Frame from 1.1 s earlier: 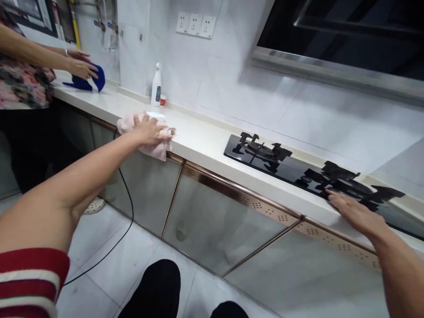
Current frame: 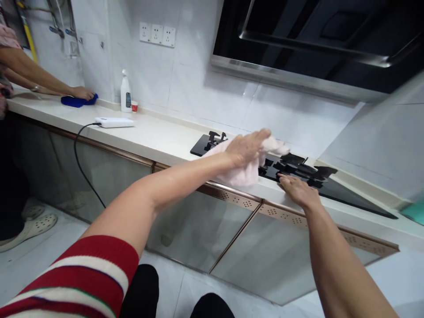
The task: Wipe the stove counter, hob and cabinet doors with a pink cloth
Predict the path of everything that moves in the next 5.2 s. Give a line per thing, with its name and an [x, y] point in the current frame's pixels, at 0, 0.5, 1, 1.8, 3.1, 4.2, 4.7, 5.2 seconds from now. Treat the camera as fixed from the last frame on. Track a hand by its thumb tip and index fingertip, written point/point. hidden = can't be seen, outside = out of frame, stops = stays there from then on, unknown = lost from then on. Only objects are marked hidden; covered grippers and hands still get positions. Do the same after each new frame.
pink cloth: [241, 163] [232, 158] [190, 144] [137, 139] [260, 179] [239, 175] [225, 175] [279, 192]
left hand: [267, 154]/[273, 147] [250, 168]/[244, 156] [200, 147]/[192, 140] [145, 138]/[139, 137] [276, 188]/[272, 179] [246, 185]/[256, 160] [221, 152]/[218, 156] [198, 147]/[192, 147]
right hand: [281, 178]/[278, 174] [283, 178]/[278, 175] [284, 179]/[278, 176] [283, 179]/[278, 176] [289, 171]/[283, 175] [275, 160]/[266, 157] [218, 170]/[223, 165] unknown

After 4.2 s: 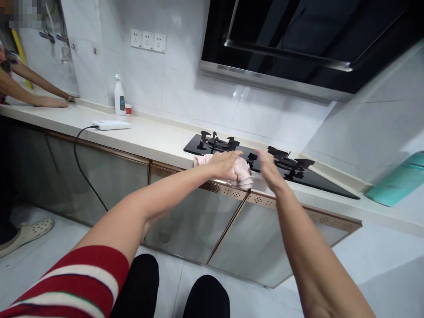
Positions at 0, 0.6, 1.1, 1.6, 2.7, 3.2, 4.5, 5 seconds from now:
pink cloth: [229, 170] [217, 171] [263, 182] [313, 194] [286, 243] [294, 246] [312, 193] [357, 204]
left hand: [234, 178]/[242, 155] [211, 150]/[208, 154] [190, 146]/[185, 147] [193, 146]/[190, 143] [192, 147]/[188, 147] [193, 147]/[189, 147] [189, 145]/[185, 144] [192, 144]/[183, 144]
right hand: [257, 154]/[251, 153] [209, 166]/[214, 162] unknown

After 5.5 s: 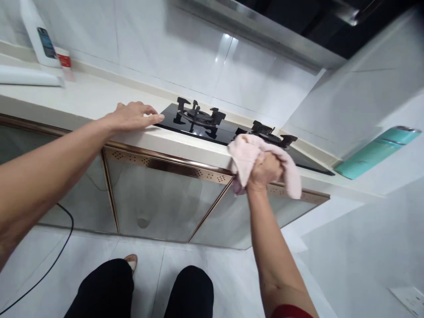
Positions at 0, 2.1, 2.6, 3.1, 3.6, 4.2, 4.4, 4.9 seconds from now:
pink cloth: [258, 161] [42, 123] [207, 157] [159, 147] [47, 124] [190, 153] [214, 161] [155, 148]
left hand: [162, 116]/[157, 117] [60, 102]/[59, 98] [224, 164]/[218, 152] [159, 155]/[162, 127] [65, 131]/[59, 102] [201, 166]/[203, 144] [227, 171]/[231, 151] [158, 154]/[159, 127]
right hand: [260, 152]/[257, 157] [233, 145]/[233, 145] [233, 145]/[232, 145] unknown

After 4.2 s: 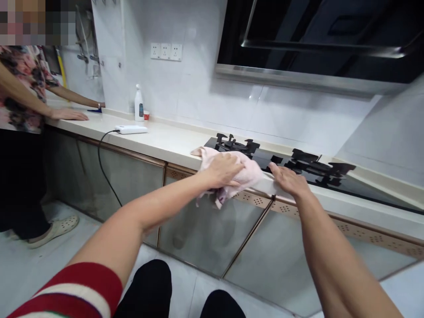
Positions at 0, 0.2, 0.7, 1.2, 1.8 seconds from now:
pink cloth: [229, 173] [252, 181] [202, 168] [148, 153] [231, 177]
left hand: [239, 184]/[241, 166] [264, 191]/[268, 173] [204, 172]/[206, 153] [156, 155]/[153, 140] [243, 185]/[243, 167]

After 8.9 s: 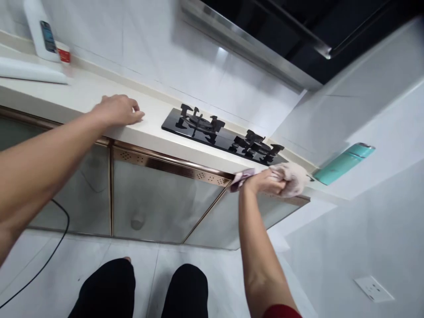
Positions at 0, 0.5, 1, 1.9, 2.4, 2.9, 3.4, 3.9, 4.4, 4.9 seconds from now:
pink cloth: hidden [185, 147] [203, 165] [196, 165] [69, 132] [127, 153] [216, 162] [199, 153] [147, 155] [192, 181]
left hand: [145, 116]/[136, 114] [153, 111]/[154, 106] [187, 168]/[208, 150] [190, 163]/[195, 149] [46, 123]/[54, 99] [106, 147]/[113, 126] [202, 158]/[204, 141] [190, 148]/[196, 134] [180, 132]/[172, 129] [180, 130]/[173, 129]

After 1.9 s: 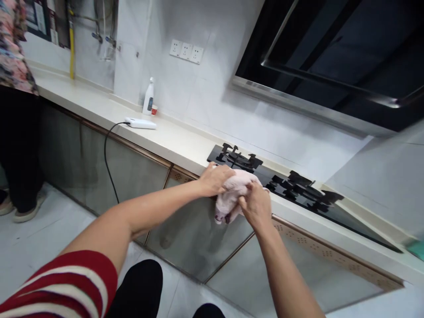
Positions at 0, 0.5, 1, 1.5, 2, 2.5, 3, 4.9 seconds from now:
pink cloth: [233, 192] [154, 155] [183, 173] [253, 193] [237, 182] [194, 176] [227, 207] [228, 246]
left hand: [228, 189]/[234, 178] [146, 149]/[152, 136] [172, 167]/[179, 154] [239, 186]/[243, 173] [230, 176]/[236, 166] [222, 162]/[215, 160] [223, 161]/[216, 159] [224, 167]/[223, 165]
right hand: [243, 196]/[244, 188] [163, 156]/[161, 145] [194, 170]/[189, 163] [264, 189]/[273, 177] [233, 181]/[243, 172] [184, 184]/[180, 181] [240, 213]/[236, 206] [236, 238]/[222, 241]

